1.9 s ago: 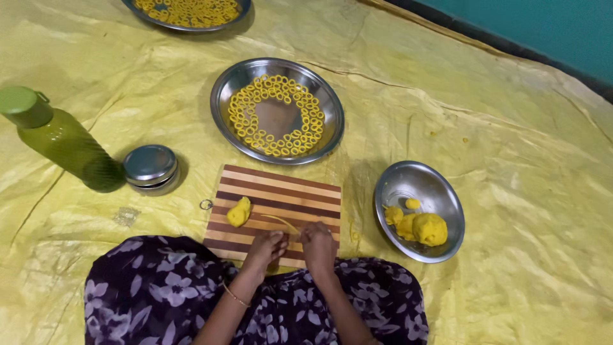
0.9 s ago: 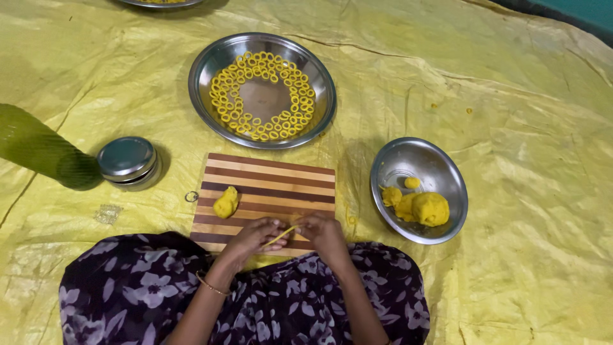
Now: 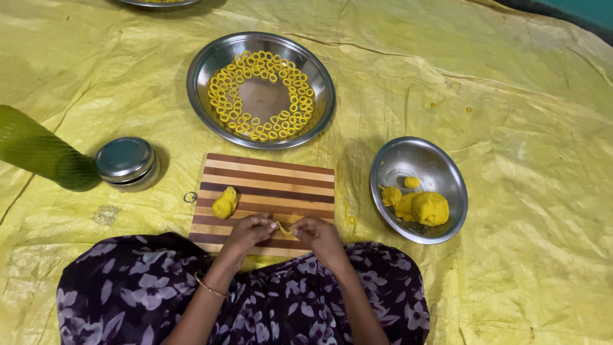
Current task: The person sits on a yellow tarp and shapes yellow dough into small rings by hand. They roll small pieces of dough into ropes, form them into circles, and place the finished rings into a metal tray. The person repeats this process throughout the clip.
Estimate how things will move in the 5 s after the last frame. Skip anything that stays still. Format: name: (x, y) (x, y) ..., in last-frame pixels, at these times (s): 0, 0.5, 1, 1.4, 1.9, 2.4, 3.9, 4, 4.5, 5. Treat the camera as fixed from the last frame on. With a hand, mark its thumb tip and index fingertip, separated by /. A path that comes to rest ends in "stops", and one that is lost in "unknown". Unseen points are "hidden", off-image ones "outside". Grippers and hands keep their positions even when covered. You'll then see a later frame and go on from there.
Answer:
yellow dough rope shaped into a ring: (284, 229) (285, 226) (286, 225) (278, 221) (272, 216) (268, 214) (267, 218) (268, 218) (278, 225) (290, 214)
left hand: (273, 226)/(275, 225) (282, 229)/(282, 224) (284, 230)/(284, 222) (278, 223)/(278, 223) (265, 213)/(269, 215) (261, 210)/(270, 214) (265, 208)/(270, 207) (259, 205)/(271, 204) (276, 221)/(276, 223) (258, 201)/(265, 204)
right hand: (295, 232)/(293, 230) (294, 230)/(291, 227) (295, 227)/(291, 225) (306, 223)/(301, 220) (304, 229)/(298, 220) (302, 231)/(295, 222) (299, 228)/(293, 221) (293, 228)/(290, 219) (283, 230)/(281, 220) (297, 217)/(298, 209)

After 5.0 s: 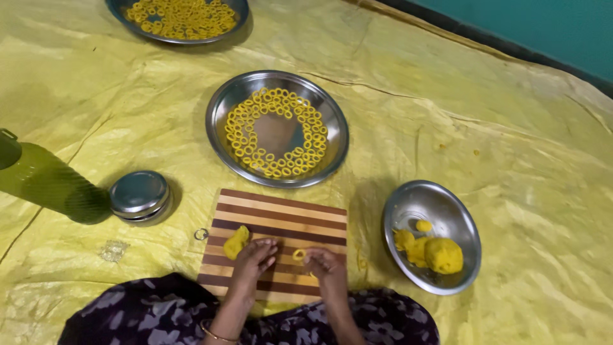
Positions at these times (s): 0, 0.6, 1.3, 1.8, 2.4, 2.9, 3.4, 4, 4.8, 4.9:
yellow dough rope shaped into a ring: (299, 255) (278, 142) (269, 139) stops
pear-shaped yellow dough lump: (236, 242) (236, 242) (236, 242) (251, 232) (263, 266) (271, 281) (276, 270) (230, 226) (225, 232) (225, 232)
small yellow dough piece shaped into a ring: hidden hidden hidden hidden hidden hidden hidden (312, 263) (302, 255) (301, 252)
left hand: (266, 240)/(272, 242) (288, 231)/(290, 230) (234, 214)/(237, 206) (258, 237)/(247, 217) (282, 261)/(282, 249) (292, 277)/(301, 265) (292, 262)/(296, 254) (235, 234)/(232, 222) (291, 245)/(298, 248) (291, 245)/(297, 247)
right hand: (305, 257)/(305, 249) (287, 142)/(283, 138) (282, 163)/(276, 157) (261, 232)/(251, 223) (281, 252)/(279, 245) (291, 282)/(287, 265) (304, 266)/(302, 259) (317, 265)/(317, 258) (308, 260)/(308, 254) (310, 256)/(306, 249)

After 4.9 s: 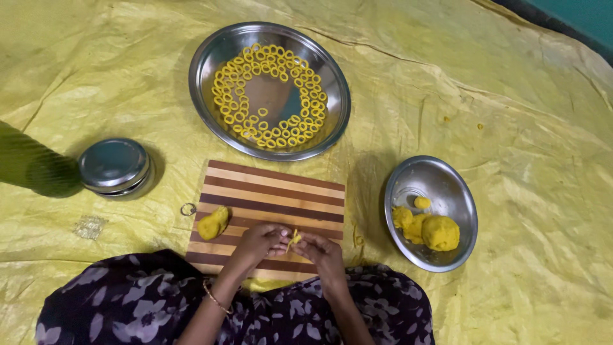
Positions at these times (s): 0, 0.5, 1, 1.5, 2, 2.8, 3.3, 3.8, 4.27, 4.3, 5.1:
left hand: (284, 232)/(290, 233) (283, 244)/(286, 232) (285, 243)/(289, 232) (284, 239)/(286, 226) (262, 228)/(260, 212) (261, 239)/(262, 208) (266, 239)/(266, 208) stops
right hand: (304, 244)/(299, 235) (292, 246)/(291, 239) (293, 245)/(295, 236) (302, 242)/(299, 232) (311, 241)/(314, 237) (322, 184)/(344, 167) (285, 221)/(303, 197) (277, 238)/(296, 214) (314, 174)/(337, 156) stops

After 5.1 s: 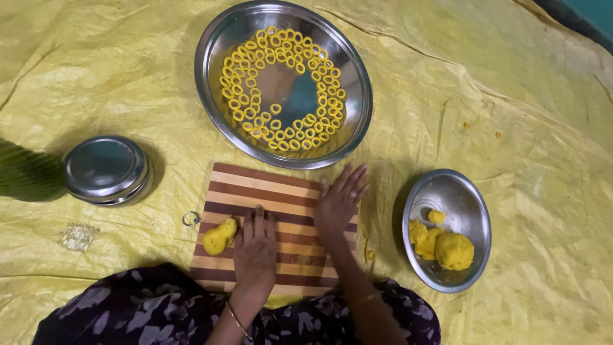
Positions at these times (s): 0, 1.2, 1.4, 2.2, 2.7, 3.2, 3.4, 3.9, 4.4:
small yellow dough piece shaped into a ring: hidden hidden hidden (315, 207) (290, 250) (321, 205) (301, 220) (285, 253) (319, 198)
right hand: (325, 177)/(353, 163) (301, 221)/(327, 203) (276, 267)/(302, 241) (331, 178)/(360, 168) (288, 249)/(316, 228) (340, 169)/(367, 159) (313, 199)/(339, 184) (277, 266)/(301, 241) (335, 167)/(360, 158)

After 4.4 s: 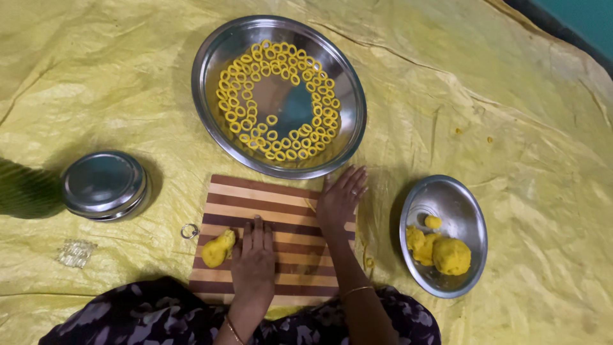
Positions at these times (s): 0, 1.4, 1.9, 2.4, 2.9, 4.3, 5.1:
small yellow dough piece shaped into a ring: (312, 207) hidden hidden (286, 258) (292, 265) (293, 257) (285, 264)
left hand: (264, 261)/(263, 225) (262, 251)/(262, 223) (257, 237)/(265, 216) (257, 232)/(265, 215) (268, 248)/(269, 234) (274, 261)/(275, 255) (285, 266)/(285, 260)
right hand: (327, 176)/(352, 166) (286, 235)/(310, 214) (300, 210)/(324, 195) (278, 272)/(300, 245) (299, 276)/(307, 269) (309, 266)/(302, 265) (287, 273)/(285, 270)

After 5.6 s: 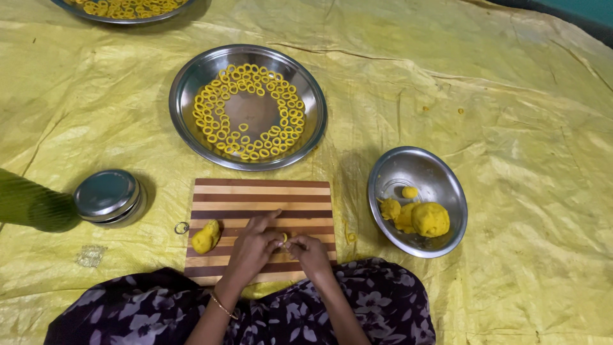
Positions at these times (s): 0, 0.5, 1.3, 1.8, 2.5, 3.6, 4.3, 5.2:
small yellow dough piece shaped into a ring: (284, 238) (286, 241) (277, 230) (281, 233) (277, 232) (258, 128) (257, 125) (252, 131)
left hand: (280, 244)/(281, 239) (277, 247)/(279, 240) (268, 227)/(274, 224) (274, 235)/(275, 231) (271, 233)/(271, 231) (270, 212)/(273, 207) (271, 211)/(273, 207) (262, 209)/(264, 204)
right hand: (289, 245)/(286, 245) (289, 244)/(286, 244) (284, 236)/(284, 230) (283, 235)/(284, 227) (284, 235)/(284, 227) (267, 131)/(258, 125) (266, 129)/(255, 119) (273, 165)/(272, 163)

